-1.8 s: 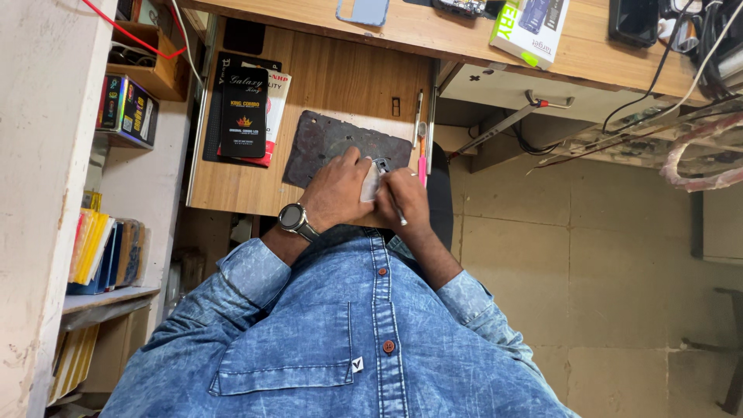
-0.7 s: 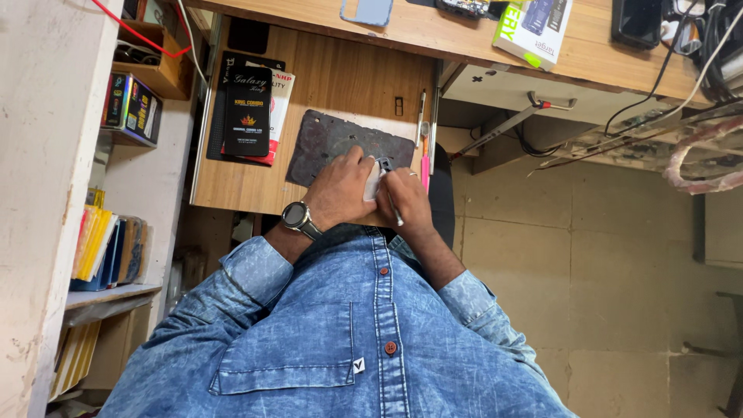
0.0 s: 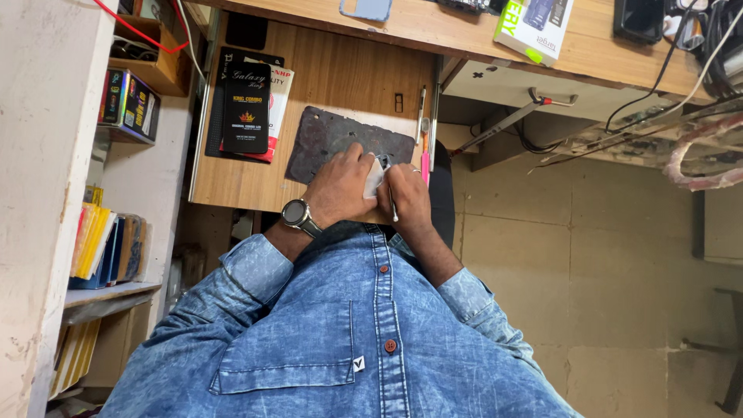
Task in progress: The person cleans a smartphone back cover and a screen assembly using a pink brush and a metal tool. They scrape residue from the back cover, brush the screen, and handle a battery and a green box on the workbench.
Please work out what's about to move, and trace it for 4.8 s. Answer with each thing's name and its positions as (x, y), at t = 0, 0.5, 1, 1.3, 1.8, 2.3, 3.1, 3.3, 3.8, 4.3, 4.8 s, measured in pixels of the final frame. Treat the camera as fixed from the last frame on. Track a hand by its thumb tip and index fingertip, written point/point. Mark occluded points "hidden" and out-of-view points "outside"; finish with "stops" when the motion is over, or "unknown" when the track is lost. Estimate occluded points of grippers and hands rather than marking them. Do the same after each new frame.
smartphone frame with silver plate: (367, 180) (368, 180) (366, 181) (363, 185) (354, 159) stops
thin metal scraping tool: (391, 199) (397, 196) (396, 195) (426, 192) (400, 214) (394, 208) (359, 144) (361, 145) (359, 147) (362, 144) (360, 139)
left hand: (372, 198)/(368, 167) (372, 197)/(368, 165) (373, 194)/(368, 166) (367, 206)/(380, 161) (357, 180)/(349, 143) (354, 177)/(334, 134) stops
right hand: (380, 186)/(389, 184) (382, 183)/(387, 177) (388, 181)/(390, 174) (413, 172)/(420, 167) (389, 201)/(395, 194) (384, 198)/(385, 191) (347, 139)/(350, 132) (348, 140)/(349, 131) (347, 141)/(348, 133) (347, 137)/(347, 123) (344, 135)/(344, 123)

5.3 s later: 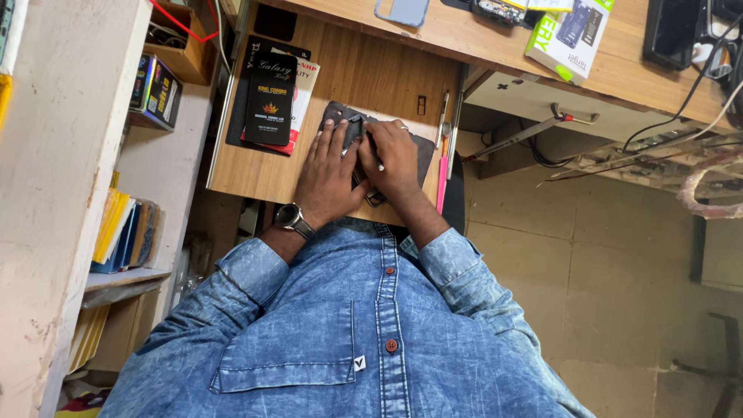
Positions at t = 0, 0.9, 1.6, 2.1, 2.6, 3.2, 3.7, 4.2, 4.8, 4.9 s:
left hand: (371, 181)/(357, 134) (371, 178)/(358, 132) (371, 180)/(358, 133) (370, 179)/(357, 133) (375, 179)/(358, 133) (375, 181)/(359, 134) (376, 179)/(357, 132) (364, 174)/(339, 109) stops

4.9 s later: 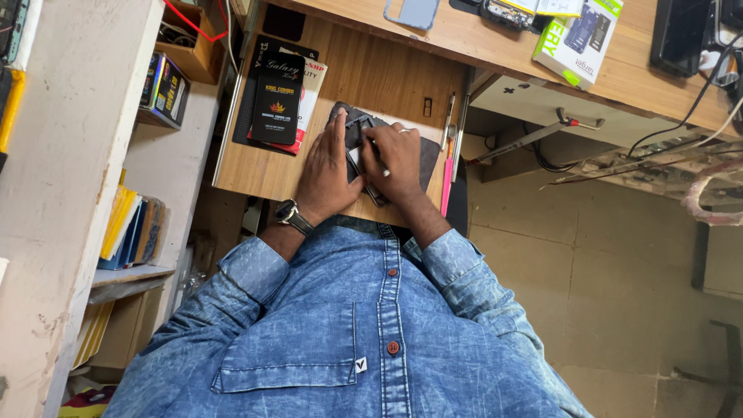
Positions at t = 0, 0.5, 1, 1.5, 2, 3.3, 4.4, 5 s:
thin metal scraping tool: (376, 154) (370, 146) (371, 146) (370, 151) (372, 147) (433, 170) (397, 154) (394, 149)
left hand: (364, 174)/(338, 110) (368, 175)/(337, 110) (367, 175)/(338, 110) (368, 175)/(338, 109) (369, 176)/(337, 110) (370, 129)/(364, 102) (361, 143)/(352, 137) (362, 143)/(353, 136)
right hand: (362, 148)/(361, 136) (357, 144)/(358, 134) (359, 139)/(360, 130) (360, 140)/(361, 131) (360, 139)/(362, 129) (419, 145)/(421, 137) (378, 148)/(378, 138) (379, 146)/(379, 137)

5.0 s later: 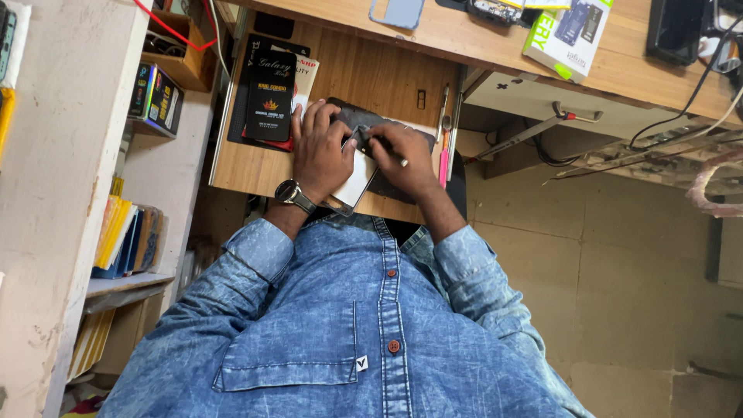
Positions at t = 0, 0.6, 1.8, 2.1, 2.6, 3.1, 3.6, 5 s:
smartphone frame with silver plate: (355, 172) (354, 172) (352, 172) (352, 169) (353, 170) (353, 172) (370, 168) (372, 169)
thin metal scraping tool: (387, 149) (380, 153) (376, 165) (384, 169) (388, 170) (396, 178) (397, 175) (372, 169)
left hand: (355, 144)/(345, 137) (352, 146)/(347, 128) (348, 140)/(346, 125) (348, 141)/(345, 126) (347, 142)/(344, 126) (354, 156)/(344, 136) stops
right hand: (371, 147)/(371, 137) (366, 146)/(370, 140) (362, 150)/(367, 146) (370, 151)/(375, 148) (372, 155)/(377, 152) (381, 163)/(390, 154) (382, 163)/(390, 150) (361, 167)/(360, 155)

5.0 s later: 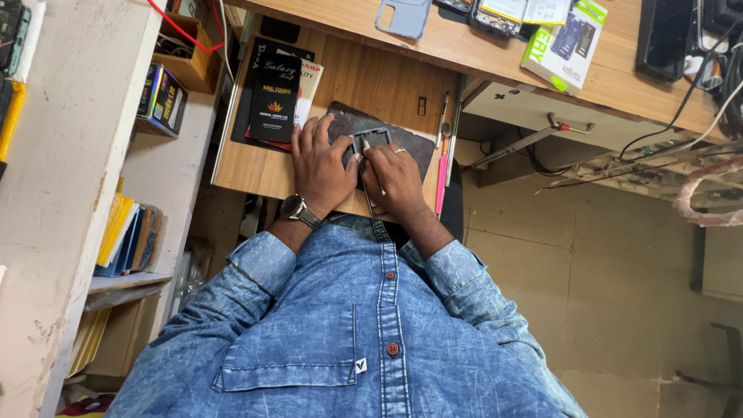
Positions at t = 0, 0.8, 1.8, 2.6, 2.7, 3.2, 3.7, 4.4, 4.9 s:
thin metal scraping tool: (375, 170) (376, 170) (380, 169) (385, 169) (395, 166) (408, 177) (411, 180) (442, 175) (422, 180)
left hand: (356, 158)/(349, 143) (357, 157)/(349, 143) (359, 157)/(349, 142) (359, 157)/(349, 138) (360, 157)/(349, 138) (378, 176)/(359, 156) (374, 178)/(356, 142) (364, 149)/(371, 118) (356, 146)/(365, 127)
right hand: (364, 167)/(364, 156) (365, 167)/(364, 156) (374, 163)/(375, 154) (378, 162)/(379, 154) (388, 158)/(389, 150) (395, 164)/(398, 157) (401, 165)/(403, 158) (431, 161)/(436, 148) (410, 168)/(416, 163)

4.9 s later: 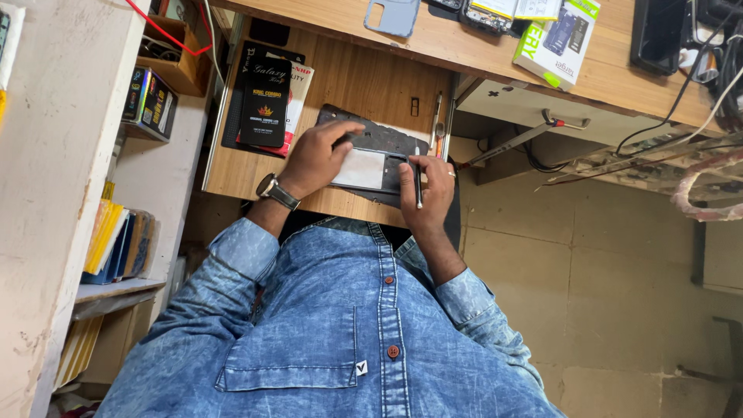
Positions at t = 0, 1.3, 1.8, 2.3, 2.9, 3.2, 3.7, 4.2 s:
thin metal scraping tool: (418, 179) (360, 176) (359, 176) (359, 175) (360, 175) (363, 179) (365, 184) (367, 189)
left hand: (351, 146)/(360, 127) (329, 172)/(324, 122) (330, 172)/(325, 122) (331, 171)/(326, 123) (332, 172)/(328, 122) (332, 172)/(327, 122) (334, 181)/(329, 126) (333, 181)/(330, 126)
right hand: (405, 167)/(412, 161) (347, 172)/(347, 162) (345, 170)/(346, 162) (345, 171)/(348, 162) (347, 173)/(349, 164) (346, 175)/(348, 166) (347, 176)/(347, 168) (347, 185)/(347, 178)

